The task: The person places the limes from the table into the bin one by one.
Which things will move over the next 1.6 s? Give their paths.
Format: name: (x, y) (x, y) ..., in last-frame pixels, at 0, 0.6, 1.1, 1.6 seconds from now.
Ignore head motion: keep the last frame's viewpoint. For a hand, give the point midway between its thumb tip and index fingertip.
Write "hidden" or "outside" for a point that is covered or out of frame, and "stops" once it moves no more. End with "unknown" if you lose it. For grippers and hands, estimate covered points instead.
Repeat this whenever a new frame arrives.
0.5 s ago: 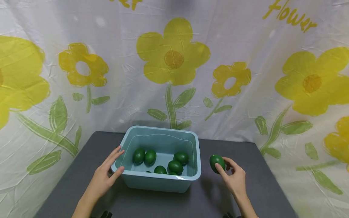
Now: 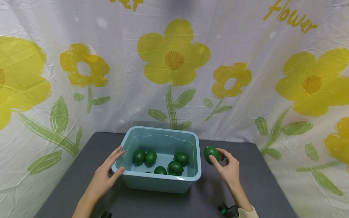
green lime: (212, 155) (200, 149) (194, 148) (188, 149)
right hand: (209, 153) (197, 147) (191, 146) (184, 146)

